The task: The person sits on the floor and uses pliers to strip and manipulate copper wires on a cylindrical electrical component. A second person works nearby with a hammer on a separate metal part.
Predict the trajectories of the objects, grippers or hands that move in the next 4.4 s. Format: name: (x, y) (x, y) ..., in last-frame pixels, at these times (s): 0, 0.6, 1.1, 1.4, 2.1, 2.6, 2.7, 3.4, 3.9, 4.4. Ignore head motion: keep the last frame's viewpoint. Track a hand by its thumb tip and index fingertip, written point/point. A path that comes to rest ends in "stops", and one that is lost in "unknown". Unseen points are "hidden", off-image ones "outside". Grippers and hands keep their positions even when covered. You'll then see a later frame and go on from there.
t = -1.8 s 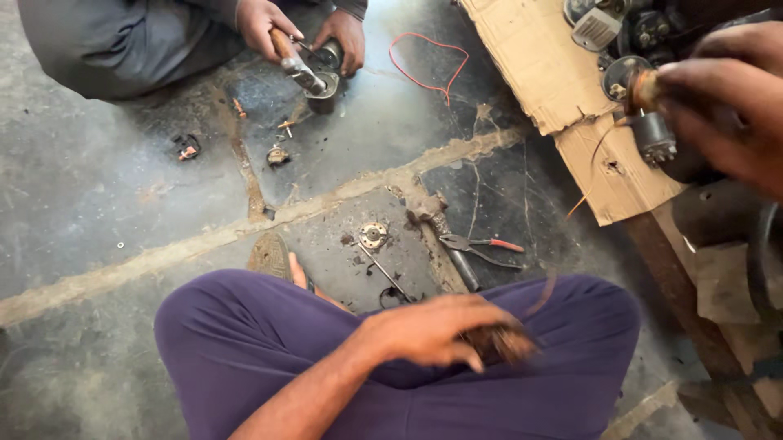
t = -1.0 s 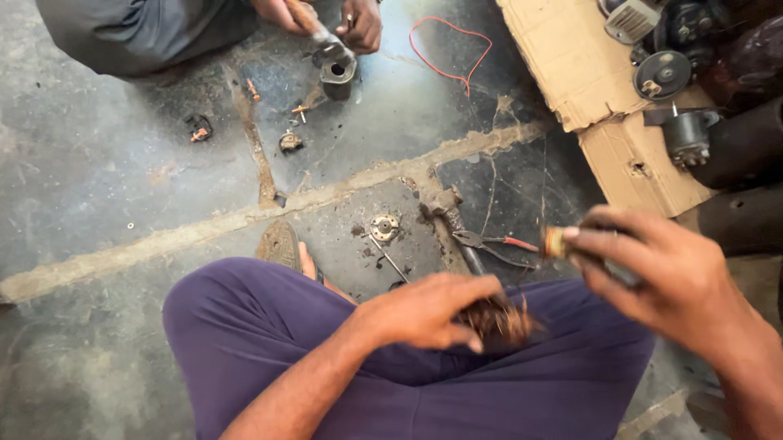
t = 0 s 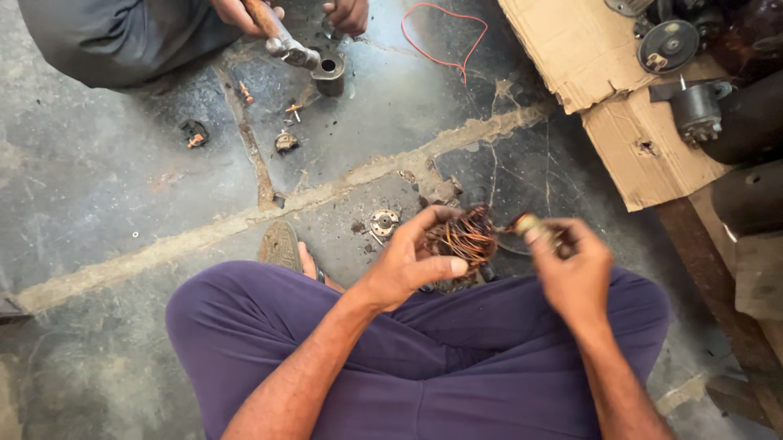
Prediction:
tangled copper wire bundle: (461, 241) (467, 230) (413, 188) (421, 194) (311, 154) (471, 259) (497, 296) (396, 191) (409, 208) (391, 206)
small yellowish coil bobbin: (544, 235) (624, 179) (643, 189) (634, 284) (602, 198) (540, 225) (554, 193) (473, 275) (482, 265) (474, 261)
left hand: (457, 262)/(464, 217) (459, 241)/(463, 213) (399, 191)/(423, 186) (414, 186)/(422, 185) (286, 163)/(319, 139) (457, 276)/(477, 245) (477, 311)/(497, 260) (357, 180)/(399, 180) (408, 194)/(412, 195) (400, 190)/(392, 192)
right hand: (533, 231)/(540, 222) (617, 178)/(623, 173) (619, 194)/(640, 181) (666, 297)/(621, 270) (599, 215)/(609, 182) (563, 243)/(556, 224) (555, 221)/(552, 191) (492, 276)/(476, 262) (498, 265)/(470, 248) (475, 261)/(474, 235)

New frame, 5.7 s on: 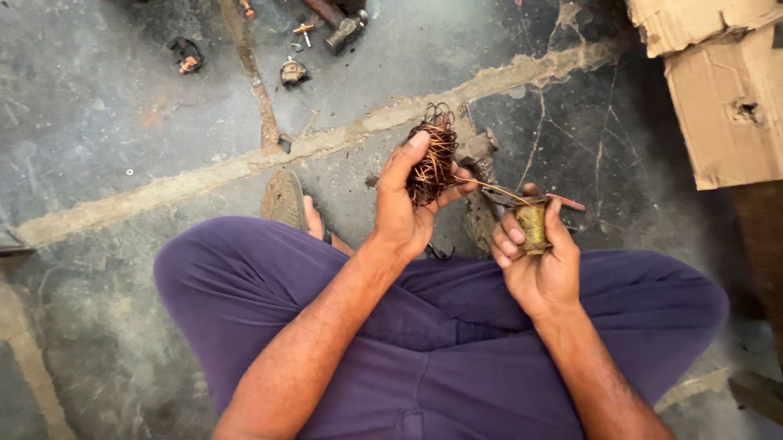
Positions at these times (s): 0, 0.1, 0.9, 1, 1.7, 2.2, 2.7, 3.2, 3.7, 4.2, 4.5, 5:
tangled copper wire bundle: (431, 160) (435, 159) (375, 126) (375, 125) (408, 148) (351, 125) (297, 111) (413, 157) (417, 162) (463, 221) (444, 198) (432, 174)
small yellowish coil bobbin: (532, 226) (543, 216) (498, 228) (510, 211) (573, 221) (543, 203) (594, 194) (468, 211) stops
left hand: (417, 138)/(441, 143) (423, 144)/(446, 147) (353, 103)/(382, 104) (357, 104)/(382, 104) (398, 128)/(408, 120) (321, 112)/(361, 95) (264, 98)/(311, 89) (406, 147)/(411, 124) (429, 144)/(404, 150) (483, 249)/(474, 195) (440, 178)/(467, 157) (459, 171)/(433, 159)
right hand: (561, 199)/(528, 188) (570, 196)/(541, 187) (486, 222)/(492, 208) (500, 209)/(508, 197) (599, 193)/(542, 178) (518, 199)/(554, 165) (609, 181)/(597, 164) (464, 213)/(475, 170) (487, 217)/(481, 203) (492, 203)/(490, 196) (480, 200)/(475, 195) (459, 230)/(452, 214)

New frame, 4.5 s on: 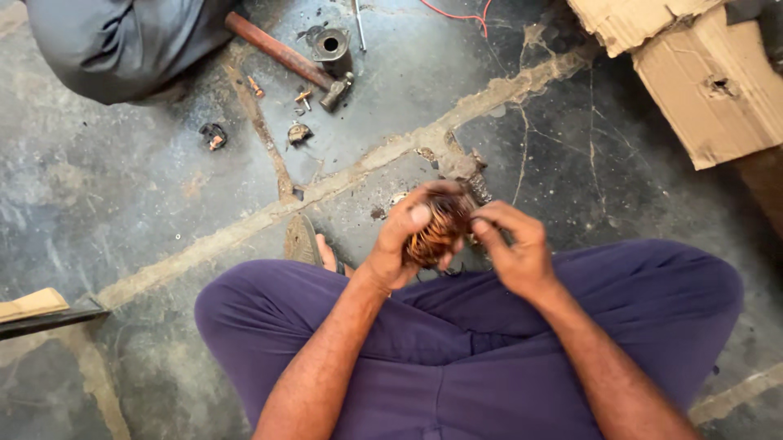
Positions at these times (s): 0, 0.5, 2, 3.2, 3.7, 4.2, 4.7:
tangled copper wire bundle: (438, 227) (428, 205) (403, 164) (400, 161) (402, 166) (394, 170) (393, 170)
hammer with steel handle: (483, 198) (483, 198) (483, 198) (457, 159) (449, 166) (438, 178) (438, 181)
left hand: (422, 212)/(452, 186) (450, 199)/(428, 191) (413, 173)/(393, 150) (408, 170)/(383, 157) (409, 178)/(381, 168) (410, 182)/(385, 170) (401, 182)/(384, 168)
right hand: (477, 222)/(473, 218) (464, 254)/(454, 239) (468, 197)/(497, 172) (451, 170)/(461, 142) (442, 172)/(453, 141) (432, 182)/(438, 154) (431, 184)/(438, 154)

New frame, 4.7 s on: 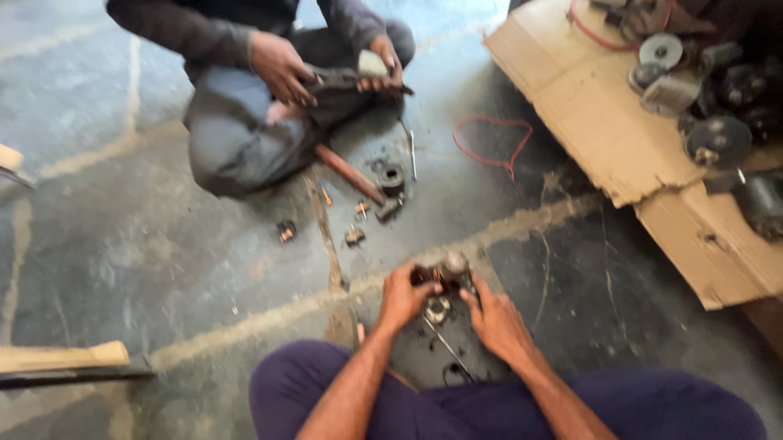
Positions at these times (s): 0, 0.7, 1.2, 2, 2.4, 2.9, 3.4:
tangled copper wire bundle: (433, 276) (439, 270) (446, 271) (495, 273) outside hidden hidden
hammer with steel handle: (472, 291) (487, 288) (524, 289) stops
left hand: (439, 287)/(425, 274) (441, 283)/(429, 275) (441, 289)/(426, 276) (483, 300)/(484, 250) (469, 253)/(447, 219) (469, 254)/(454, 221) (474, 312)/(481, 284)
right hand: (465, 292)/(474, 268) (483, 288)/(489, 259) (514, 288)/(528, 258) (490, 274)/(499, 256) outside (632, 252)/(646, 245) (512, 362)/(515, 328)

